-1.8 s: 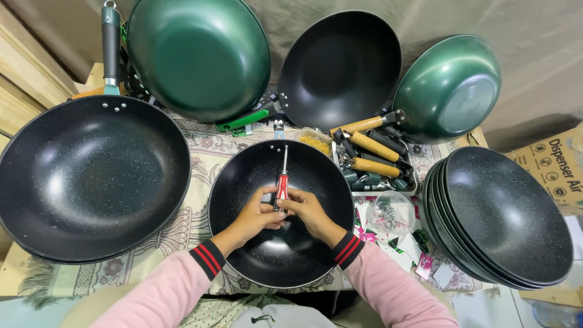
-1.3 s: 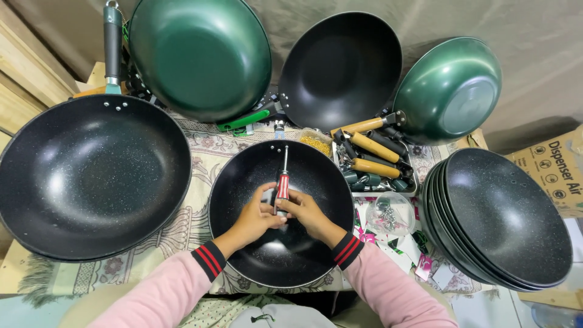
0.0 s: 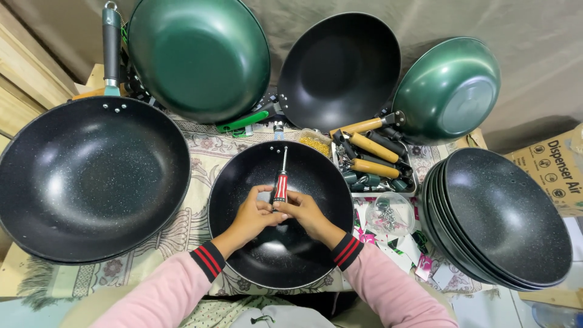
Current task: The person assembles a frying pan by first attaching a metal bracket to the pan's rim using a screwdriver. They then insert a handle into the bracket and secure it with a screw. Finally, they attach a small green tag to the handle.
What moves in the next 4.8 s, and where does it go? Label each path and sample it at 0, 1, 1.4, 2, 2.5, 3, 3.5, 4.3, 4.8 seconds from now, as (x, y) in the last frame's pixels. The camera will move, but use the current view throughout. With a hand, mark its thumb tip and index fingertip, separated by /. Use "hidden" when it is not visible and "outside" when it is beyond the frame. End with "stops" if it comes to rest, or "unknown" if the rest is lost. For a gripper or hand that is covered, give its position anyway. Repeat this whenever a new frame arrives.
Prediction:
red-handled screwdriver: (281, 184) (282, 185) (281, 190) (365, 168) (351, 201) (364, 212) stops
black speckled pan with metal bracket: (281, 215) (281, 215) (281, 215) (281, 215) (268, 220) (261, 221) stops
left hand: (285, 218)/(271, 189) (284, 219)/(272, 191) (283, 226)/(275, 188) (348, 190)/(350, 158) (343, 215)/(342, 212) (319, 177)/(310, 154) (339, 195)/(332, 174) (338, 190)/(346, 166) (365, 153)/(363, 149)
right hand: (273, 205)/(274, 194) (272, 206)/(273, 194) (279, 200)/(276, 194) (348, 171)/(356, 168) (346, 201)/(353, 198) (345, 195)/(354, 194) (348, 183)/(345, 166) (356, 182)/(352, 172) (385, 173)/(375, 160)

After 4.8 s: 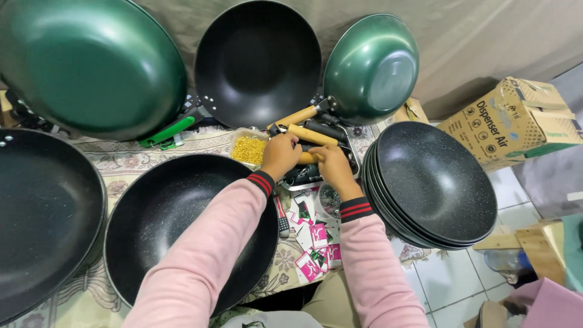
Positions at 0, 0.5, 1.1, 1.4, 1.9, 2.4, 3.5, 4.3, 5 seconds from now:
black speckled pan with metal bracket: (191, 235) (191, 235) (191, 235) (191, 235) (191, 235) (191, 235) (189, 247) (186, 274) (189, 273)
black tubular pan handle: hidden hidden (293, 154) (257, 172) (244, 197) (239, 194) (305, 153) (276, 158) (275, 158)
small shiny metal collar: hidden hidden hidden hidden hidden hidden (274, 180) (249, 183) (250, 184)
left hand: (298, 147)/(296, 143) (306, 148)/(297, 148) (287, 160)/(279, 148) (233, 176)/(231, 163) (232, 183)/(239, 174) (230, 175)/(226, 163) (264, 191)/(248, 174) (255, 188)/(243, 180) (255, 187)/(244, 182)
right hand: (322, 163)/(311, 152) (319, 163)/(311, 152) (305, 163)/(303, 146) (272, 182)/(273, 166) (235, 207)/(236, 191) (236, 222)/(233, 189) (296, 158)/(328, 127) (271, 161)/(304, 141) (269, 165)/(304, 136)

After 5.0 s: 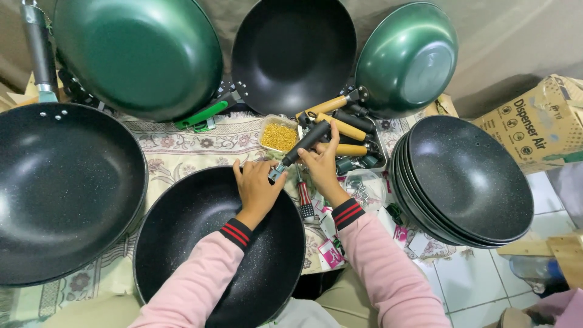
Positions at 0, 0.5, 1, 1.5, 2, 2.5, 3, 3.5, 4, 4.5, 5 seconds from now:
black tubular pan handle: (307, 143) (304, 145) (298, 146) (292, 133) stops
green end cap with long eye bolt: hidden hidden hidden hidden (322, 164) (326, 161) (325, 148) (325, 140) (316, 152) (329, 154) (352, 140)
small shiny metal collar: (281, 168) (281, 169) (280, 170) (275, 158) (276, 157) (276, 157) (276, 157) (276, 157) (276, 157) (276, 157) hidden
left hand: (285, 171)/(275, 165) (287, 172)/(276, 168) (289, 173)/(276, 167) (283, 158)/(270, 157) (318, 174)/(316, 161) (319, 168)/(313, 158) (325, 150)/(322, 139) (318, 162)/(315, 131) (318, 166)/(319, 177) (324, 169)/(314, 175) (290, 154)/(273, 156)
right hand: (301, 150)/(337, 124) (299, 152)/(330, 124) (292, 156)/(319, 126) (296, 160)/(295, 140) (335, 163)/(332, 156) (339, 167)/(327, 151) (328, 158)/(323, 136) (316, 152)/(317, 128) (324, 133)/(315, 130) (339, 128)/(324, 133) (371, 120)/(358, 122)

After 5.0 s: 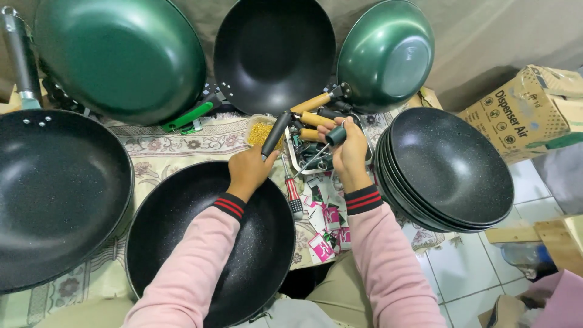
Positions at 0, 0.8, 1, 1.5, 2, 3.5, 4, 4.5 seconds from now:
black speckled pan with metal bracket: (210, 246) (198, 282) (197, 287) (196, 291) stops
black tubular pan handle: (276, 133) (269, 167) (271, 171) stops
green end cap with long eye bolt: (335, 137) (341, 117) (329, 122) (333, 124) (314, 130) (290, 145) stops
left hand: (275, 153)/(259, 156) (270, 186)/(251, 193) (270, 190)/(253, 198) (271, 194)/(253, 203) stops
right hand: (352, 116)/(340, 119) (364, 104)/(352, 102) (351, 108)/(339, 107) (353, 109)/(341, 109) (328, 112)/(318, 115) (300, 130)/(284, 120) (289, 131)/(292, 125) (289, 131)/(290, 123)

